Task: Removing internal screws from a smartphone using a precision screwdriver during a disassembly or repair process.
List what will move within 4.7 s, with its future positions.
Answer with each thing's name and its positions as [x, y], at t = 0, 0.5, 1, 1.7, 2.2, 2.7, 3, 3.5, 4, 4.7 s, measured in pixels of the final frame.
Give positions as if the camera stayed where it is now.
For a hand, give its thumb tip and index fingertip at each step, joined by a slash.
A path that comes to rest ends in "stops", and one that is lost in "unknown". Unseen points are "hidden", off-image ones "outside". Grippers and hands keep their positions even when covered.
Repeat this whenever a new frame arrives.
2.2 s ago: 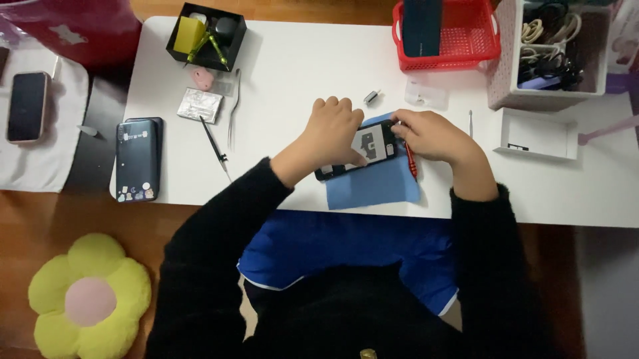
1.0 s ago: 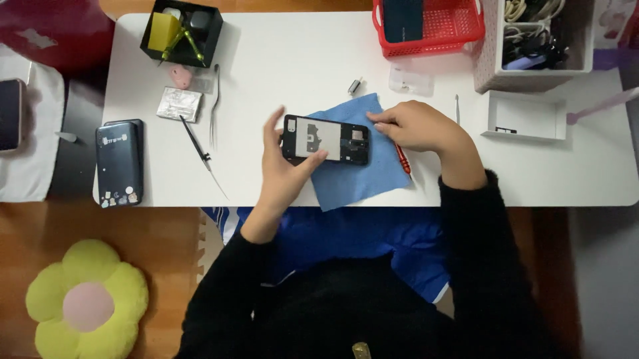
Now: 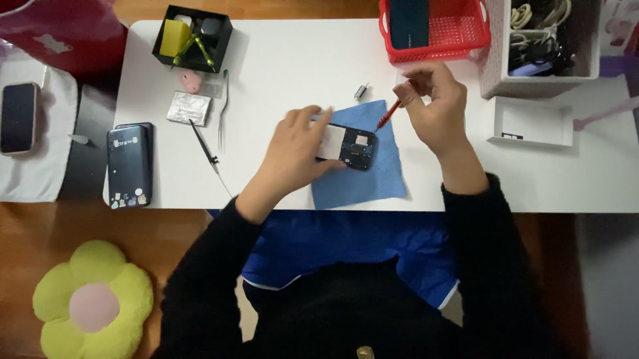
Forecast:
opened black smartphone: [334, 143] [331, 143] [322, 155] [326, 183] [327, 162] [323, 165] [330, 156] stops
blue microfiber cloth: [355, 160] [355, 163] [350, 155] [342, 164] stops
red precision screwdriver: [392, 110] [395, 105] [401, 106] [385, 158] [390, 137] [387, 126] [392, 120] [390, 110] [373, 112] [368, 113]
left hand: [343, 167]/[330, 108] [345, 175]/[345, 126] [350, 176]/[333, 135] [345, 217]/[333, 169] [350, 184]/[333, 142] [351, 190]/[335, 144] [364, 184]/[341, 136] [360, 121]/[372, 115] [373, 121]/[383, 114] [372, 125]/[372, 120]
right hand: [397, 85]/[407, 73] [404, 77]/[413, 70] [406, 74]/[416, 70] [380, 130]/[372, 137] [387, 107]/[379, 116] [388, 95]/[389, 117] [394, 86]/[397, 108] [398, 79]/[402, 96] [376, 92]/[376, 94] [372, 93]/[361, 91]

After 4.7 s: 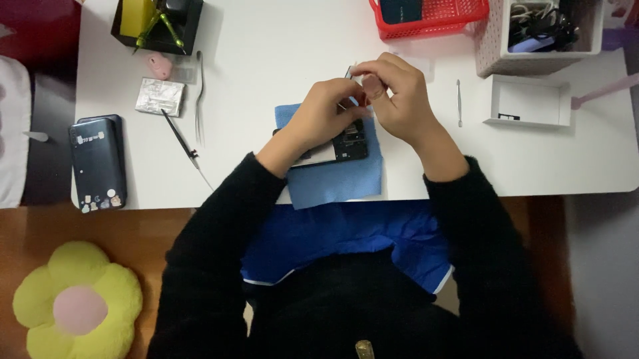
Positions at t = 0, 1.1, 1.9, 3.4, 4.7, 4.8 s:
left hand: [366, 110]/[365, 105] [363, 112]/[372, 100] [361, 97]/[373, 109] [345, 88]/[365, 114] [364, 119]/[370, 113] [369, 122]/[367, 109]
right hand: [366, 77]/[353, 74] [364, 80]/[363, 80] [364, 80]/[363, 81] [359, 89]/[359, 90] stops

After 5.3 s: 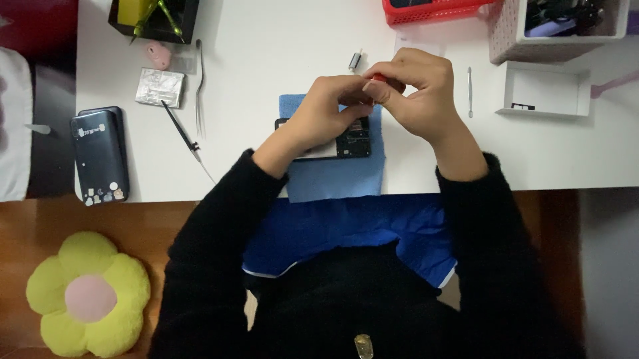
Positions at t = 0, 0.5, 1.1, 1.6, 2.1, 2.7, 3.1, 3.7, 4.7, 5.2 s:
left hand: [368, 109]/[381, 94] [377, 118]/[374, 101] [377, 119]/[387, 89] [386, 107]/[382, 85] [387, 116]/[374, 101] [386, 115]/[365, 100] [374, 116]/[384, 95] [349, 116]/[378, 105] [356, 107]/[384, 86] [355, 105]/[362, 112]

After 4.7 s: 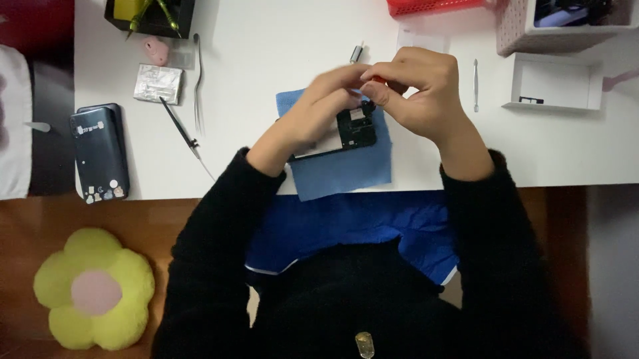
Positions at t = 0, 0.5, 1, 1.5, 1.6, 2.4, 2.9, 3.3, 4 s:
left hand: [355, 101]/[385, 80] [354, 100]/[362, 106] [377, 109]/[380, 102] [376, 112]/[372, 111] [376, 112]/[370, 111] [379, 101]/[370, 99] [380, 117]/[379, 112] [388, 126]/[393, 94] [378, 123]/[373, 109]
right hand: [362, 83]/[365, 80] [362, 83]/[368, 81] [368, 85]/[370, 77] [362, 86]/[364, 83] [362, 86]/[364, 85] [358, 98]/[360, 93] [365, 85]/[367, 88] [369, 84]/[369, 85] [364, 88]/[369, 89]

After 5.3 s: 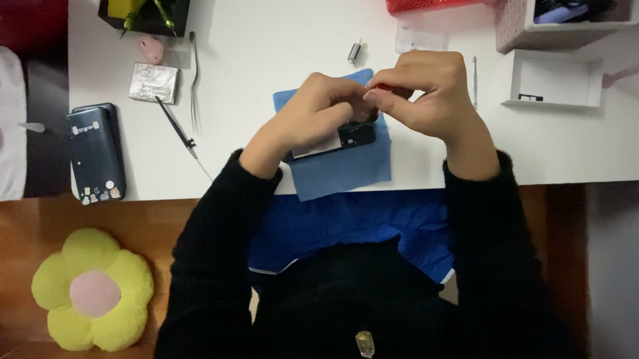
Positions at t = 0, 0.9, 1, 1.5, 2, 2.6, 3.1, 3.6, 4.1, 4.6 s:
red precision screwdriver: [375, 102] [376, 102] [377, 102] [378, 101] [379, 103] [378, 105] [378, 111] [377, 115] [379, 110] [380, 110]
left hand: [348, 111]/[361, 120] [357, 117]/[384, 111] [357, 119]/[378, 119] [376, 118]/[380, 113] [381, 118]/[377, 115] [382, 124]/[378, 120] [395, 121]/[380, 112] [398, 140]/[393, 121] [363, 122]/[367, 136] [374, 109]/[377, 129]
right hand: [363, 91]/[369, 92] [365, 91]/[371, 88] [365, 90]/[370, 93] [365, 89]/[370, 92] [365, 94]/[370, 92] [362, 95]/[369, 102] [368, 104]/[371, 104] [365, 117]/[368, 113] stops

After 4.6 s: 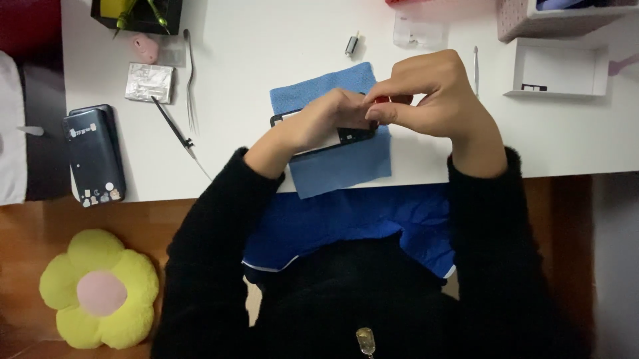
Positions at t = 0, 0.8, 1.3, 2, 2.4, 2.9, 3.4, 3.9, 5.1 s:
left hand: [370, 104]/[375, 125] [342, 62]/[385, 112] [339, 66]/[391, 122] [376, 135]/[375, 135] [385, 137]/[384, 125] [378, 119]/[379, 114] [373, 111]/[376, 100] [374, 116]/[375, 105] [390, 134]/[364, 108]
right hand: [363, 110]/[366, 107] [366, 113]/[368, 107] [367, 117]/[367, 110] [366, 122]/[364, 109] [368, 116]/[366, 104] [369, 110]/[368, 97] [367, 95]/[364, 78] [363, 97]/[363, 87] [364, 104]/[363, 95]

